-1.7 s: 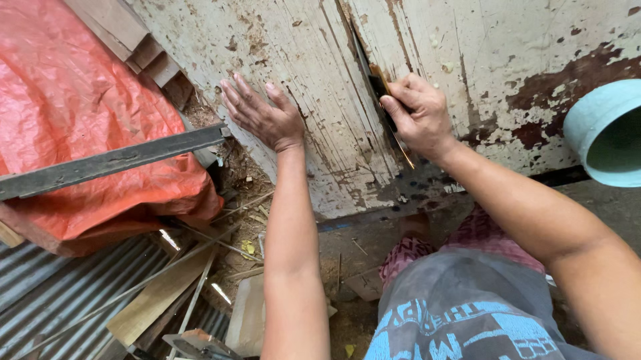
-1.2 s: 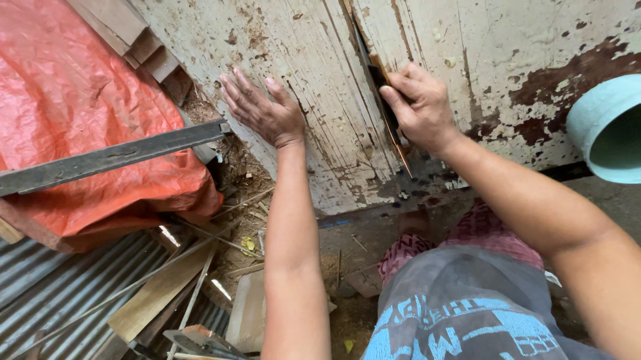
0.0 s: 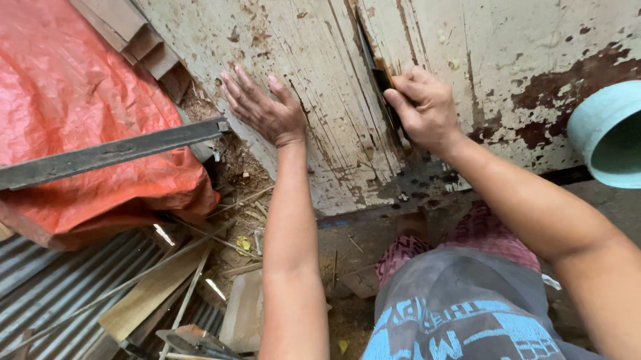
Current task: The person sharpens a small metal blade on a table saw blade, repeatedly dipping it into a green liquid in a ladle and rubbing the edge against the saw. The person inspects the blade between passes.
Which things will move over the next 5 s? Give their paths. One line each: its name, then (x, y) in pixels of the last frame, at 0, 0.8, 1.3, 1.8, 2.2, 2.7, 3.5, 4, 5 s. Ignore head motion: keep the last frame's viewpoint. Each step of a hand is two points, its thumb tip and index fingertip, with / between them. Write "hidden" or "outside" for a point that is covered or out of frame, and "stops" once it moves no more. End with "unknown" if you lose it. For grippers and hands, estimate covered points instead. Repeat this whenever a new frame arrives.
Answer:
small orange-brown wooden stick: (388, 76) outside outside outside stops
small slotted metal blade: (382, 82) outside hidden hidden hidden hidden hidden hidden hidden
left hand: (269, 76)/(233, 63) (511, 205)/(514, 192) outside (591, 150)/(569, 146) (559, 162)/(544, 161) (576, 168)/(545, 152) outside (430, 336)/(425, 337) (572, 136)/(569, 130)
right hand: (386, 85)/(386, 90) outside outside (605, 152)/(608, 139) (540, 112)/(538, 108) (576, 126)/(587, 114) outside outside (624, 186)/(640, 162)

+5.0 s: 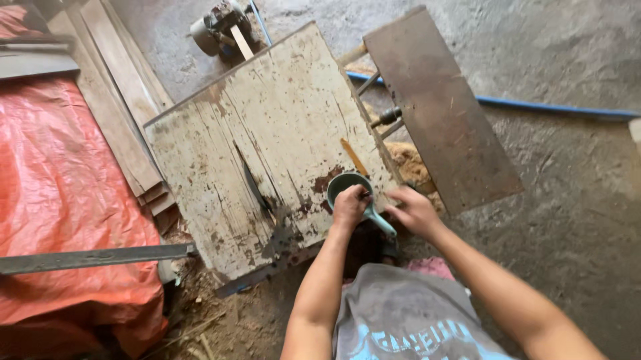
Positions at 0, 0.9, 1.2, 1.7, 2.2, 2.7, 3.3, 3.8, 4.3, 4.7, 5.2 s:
small slotted metal blade: hidden (393, 197) (395, 200) (399, 206) (403, 211) (420, 201) (446, 217) (440, 218) (445, 212) (443, 208) (422, 181)
small slotted metal blade: hidden hidden hidden hidden hidden hidden hidden hidden hidden (383, 180) (383, 195)
left hand: (370, 194)/(366, 191) (377, 203)/(378, 199) (372, 198)/(375, 191) (371, 200)/(376, 190) (373, 203)/(373, 186) (372, 203)/(374, 200) (384, 200)/(385, 201) (377, 195)/(375, 198) (377, 190)/(376, 188) (384, 188)/(379, 184) (384, 200)/(382, 191)
right hand: (389, 207)/(390, 194) (401, 192)/(398, 191) (403, 192)/(398, 189) (404, 192)/(395, 183) (400, 201)/(390, 195) (414, 187)/(406, 185) (450, 193)/(438, 195) (456, 194)/(444, 192) (458, 194)/(453, 190) (446, 194)/(438, 188) (421, 170)/(417, 166)

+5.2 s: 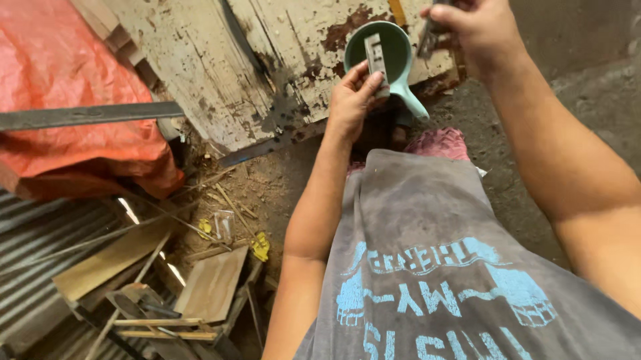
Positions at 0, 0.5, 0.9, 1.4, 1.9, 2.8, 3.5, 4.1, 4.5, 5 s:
small orange-brown wooden stick: (398, 11) (398, 11) (398, 11) (398, 11) hidden hidden outside (394, 76) (346, 148) (327, 160)
small slotted metal blade: (431, 32) (385, 12) outside stops
small slotted metal blade: (377, 65) (366, 68) (369, 98) (388, 102) (407, 123) (407, 117) (519, 79) (481, 87) (361, 127) (325, 153)
left hand: (378, 74)/(376, 58) (359, 81)/(359, 65) (354, 95)/(354, 82) (359, 119)/(363, 107) (379, 143)/(382, 120) (398, 145)/(389, 134) outside (407, 89)/(385, 89) (342, 153)/(345, 148) (322, 171)/(324, 163)

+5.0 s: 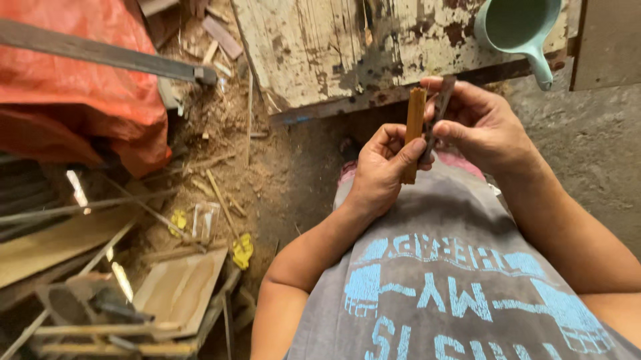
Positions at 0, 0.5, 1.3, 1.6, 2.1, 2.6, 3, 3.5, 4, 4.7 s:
small orange-brown wooden stick: (413, 135) (432, 98) (440, 73) (420, 69) (388, 49) (363, 6) outside outside outside outside
small slotted metal blade: (437, 120) (439, 115) (435, 78) (417, 66) (386, 43) (360, 1) outside outside outside outside
left hand: (416, 142)/(415, 135) (417, 119)/(424, 111) (428, 99)/(421, 94) (414, 87)/(406, 84) (379, 56)/(373, 56) (273, 10)/(275, 18) outside outside outside outside
right hand: (443, 127)/(427, 84) (440, 123)/(444, 86) (439, 87)/(429, 81) (425, 76)/(419, 67) (395, 52)/(391, 49) outside outside outside outside outside

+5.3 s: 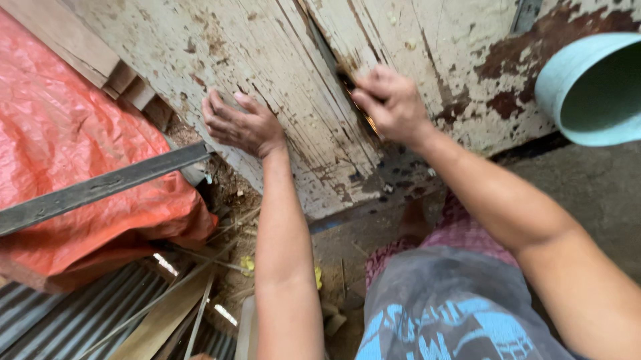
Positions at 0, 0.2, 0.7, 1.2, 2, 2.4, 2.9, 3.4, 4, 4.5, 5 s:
small orange-brown wooden stick: (357, 86) (355, 79) (352, 75) (350, 75) (350, 74) (348, 74) (346, 67) (349, 68) (350, 65) (352, 71) (348, 65)
small slotted metal blade: (349, 84) (348, 81) (347, 79) (345, 75) (344, 76) (342, 75) (340, 68) (343, 70) (343, 67) (345, 73) (342, 68)
right hand: (355, 95)/(348, 86) (354, 91)/(347, 85) (354, 90)/(350, 89) (352, 89)/(347, 85) (350, 87)/(344, 82) (349, 85)/(347, 78) (350, 81)/(348, 82) (350, 83)/(346, 79) (349, 79)/(347, 80) stops

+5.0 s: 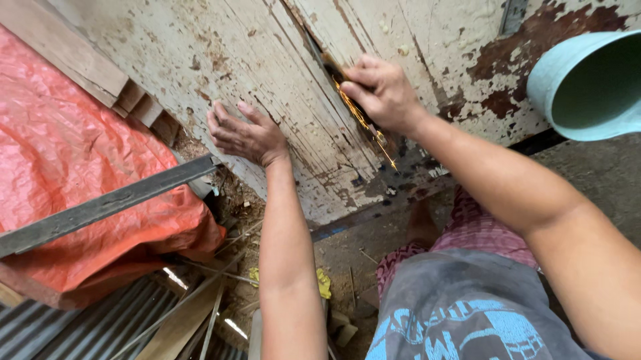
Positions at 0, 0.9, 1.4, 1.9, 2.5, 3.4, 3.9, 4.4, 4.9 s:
small orange-brown wooden stick: (343, 73) (344, 72) (337, 68) (338, 66) (336, 64) (334, 62) (331, 56) (336, 61) (340, 70)
small slotted metal blade: (337, 76) (338, 75) (332, 70) (333, 69) (332, 67) (329, 65) (328, 60) (331, 64) (335, 74)

